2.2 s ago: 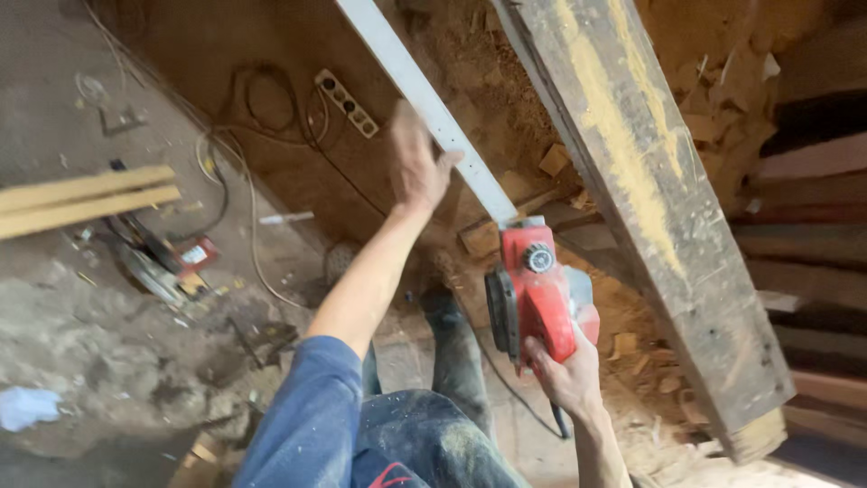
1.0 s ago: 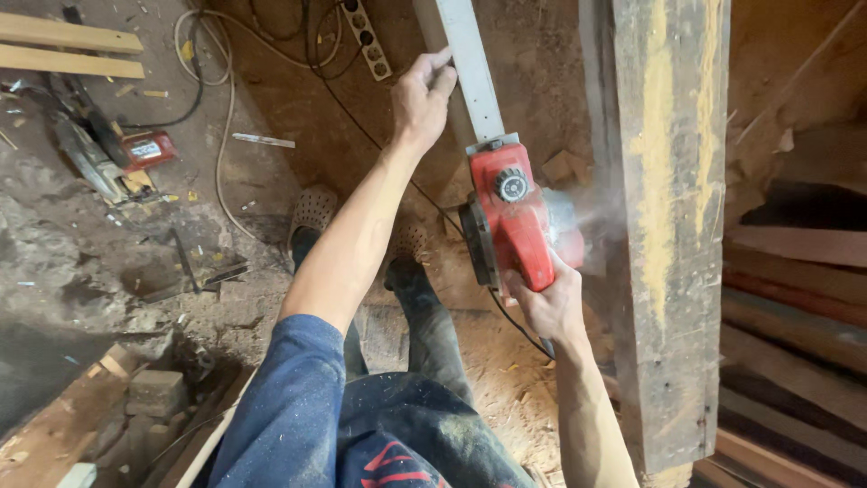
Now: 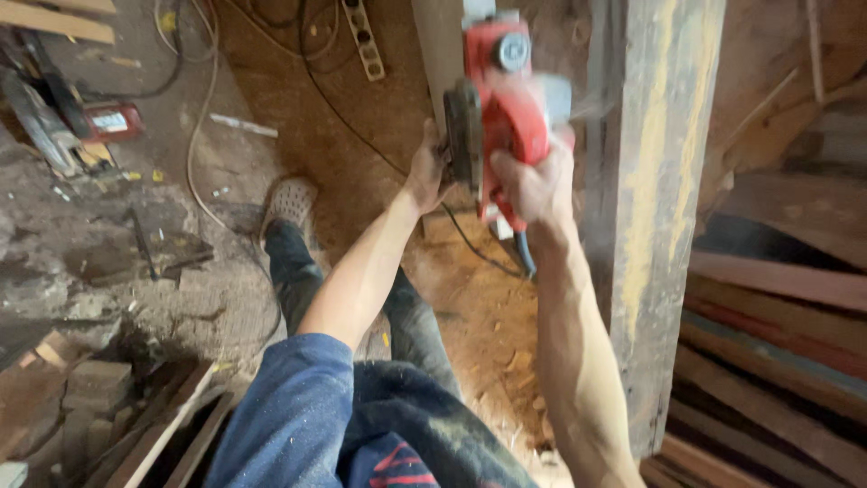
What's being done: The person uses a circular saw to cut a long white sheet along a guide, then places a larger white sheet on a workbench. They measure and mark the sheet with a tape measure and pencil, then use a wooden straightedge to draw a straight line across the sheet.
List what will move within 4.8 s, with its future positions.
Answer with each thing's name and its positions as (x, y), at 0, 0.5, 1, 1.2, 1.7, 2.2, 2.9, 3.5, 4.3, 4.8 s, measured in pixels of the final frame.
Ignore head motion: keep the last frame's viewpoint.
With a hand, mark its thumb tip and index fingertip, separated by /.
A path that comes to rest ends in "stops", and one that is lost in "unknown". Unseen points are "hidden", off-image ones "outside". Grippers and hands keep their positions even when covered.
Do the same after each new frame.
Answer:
red electric hand planer: (504, 119) (487, 88) outside outside outside outside outside outside outside outside
large white painted door panel: (444, 61) (458, 144) (432, 36) outside outside outside outside outside outside outside
left hand: (429, 112)/(479, 120) (484, 196)/(474, 161) (522, 198)/(478, 143) (519, 172)/(471, 125) (525, 116)/(480, 95) (536, 61)/(482, 54) outside outside outside outside
right hand: (502, 160)/(494, 149) (496, 67)/(501, 73) (486, 8)/outside outside outside outside outside outside outside outside

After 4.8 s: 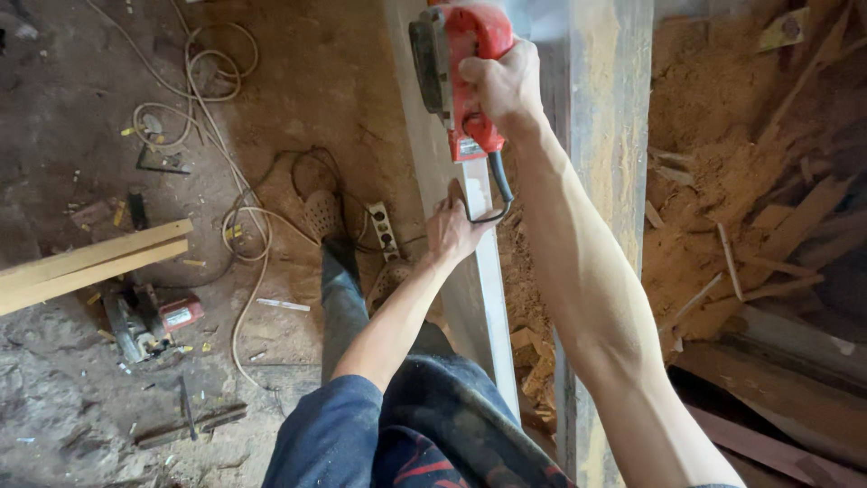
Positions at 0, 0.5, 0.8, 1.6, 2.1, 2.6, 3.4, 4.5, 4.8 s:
red electric hand planer: (463, 65) (466, 21) outside outside outside outside outside outside outside
large white painted door panel: (450, 169) (449, 149) (444, 126) (419, 69) (423, 51) (419, 3) outside outside outside
left hand: (507, 210)/(451, 176) (508, 192)/(462, 178) (504, 177)/(460, 161) (489, 110)/(432, 73) (489, 100)/(441, 69) (487, 104)/(436, 63) outside outside outside
right hand: (468, 68)/(469, 62) (473, 38)/(475, 36) (467, 12)/(472, 13) outside outside outside outside outside outside

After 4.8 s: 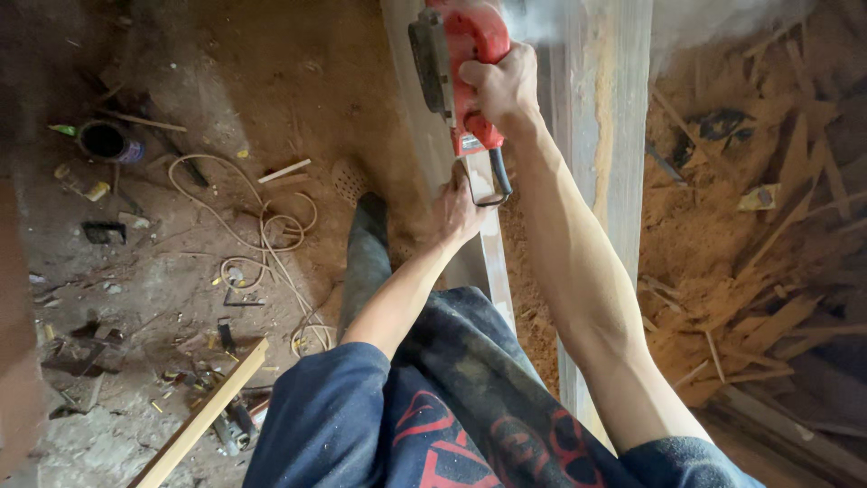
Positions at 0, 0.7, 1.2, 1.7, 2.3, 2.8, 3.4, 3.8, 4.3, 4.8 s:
red electric hand planer: (461, 61) outside outside outside outside outside outside outside outside outside
large white painted door panel: (458, 163) (439, 97) (437, 79) (428, 46) outside outside outside outside outside (451, 229)
left hand: (503, 195)/(457, 154) (492, 146)/(444, 106) (480, 110)/(433, 70) (478, 76)/(429, 30) (468, 21)/outside outside outside outside outside outside
right hand: (467, 65)/(476, 67) outside outside outside outside outside outside outside outside outside

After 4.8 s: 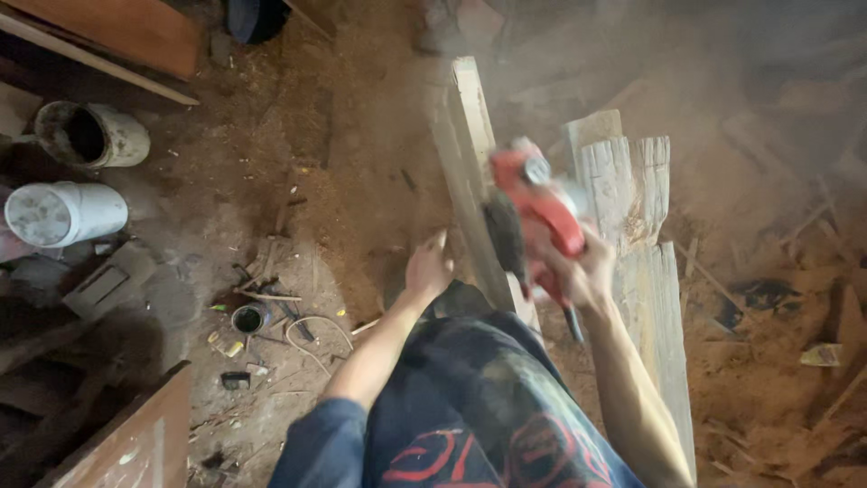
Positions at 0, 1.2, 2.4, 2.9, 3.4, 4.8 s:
red electric hand planer: (534, 220) (542, 423) outside outside outside outside
large white painted door panel: (490, 244) (490, 244) (490, 244) (490, 244) outside outside
left hand: (457, 261)/(447, 227) (491, 260)/(508, 234) outside outside outside outside
right hand: (540, 245)/(554, 238) (542, 439)/(555, 440) outside outside outside outside

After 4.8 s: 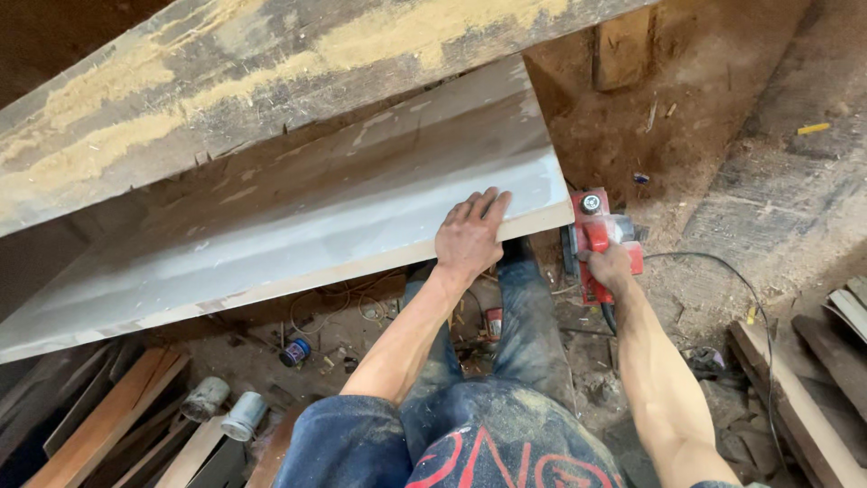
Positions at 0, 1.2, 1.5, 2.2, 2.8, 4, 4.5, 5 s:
red electric hand planer: (597, 247) (575, 265) (571, 261) (573, 161) (562, 153) stops
large white painted door panel: (325, 224) (305, 233) (311, 228) (447, 160) (358, 178) outside outside outside
left hand: (488, 235)/(504, 195) (475, 205)/(492, 166) (470, 200)/(475, 156) (434, 197)/(424, 161) (445, 189)/(443, 145) outside outside outside
right hand: (577, 251)/(590, 242) (568, 247)/(573, 251) (555, 248)/(564, 249) (550, 164)/(563, 156) (561, 136)/(553, 113) outside (79, 212)/(121, 128) outside

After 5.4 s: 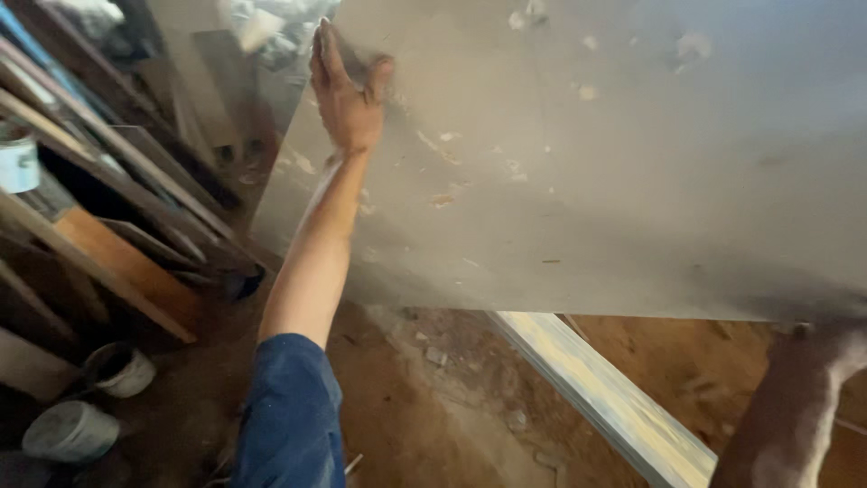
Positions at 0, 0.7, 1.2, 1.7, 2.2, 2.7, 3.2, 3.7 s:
large white painted door panel: (528, 169) (462, 159) (415, 137) (396, 95) (413, 119) (407, 156) (428, 177) (468, 214)
right hand: outside/(857, 292) (653, 201)/(681, 205) (550, 255)/(544, 243) (614, 194)/(619, 198) (660, 171)/(659, 186) (533, 298)/(513, 302) (675, 292)/(643, 302) (679, 178)/(686, 208)

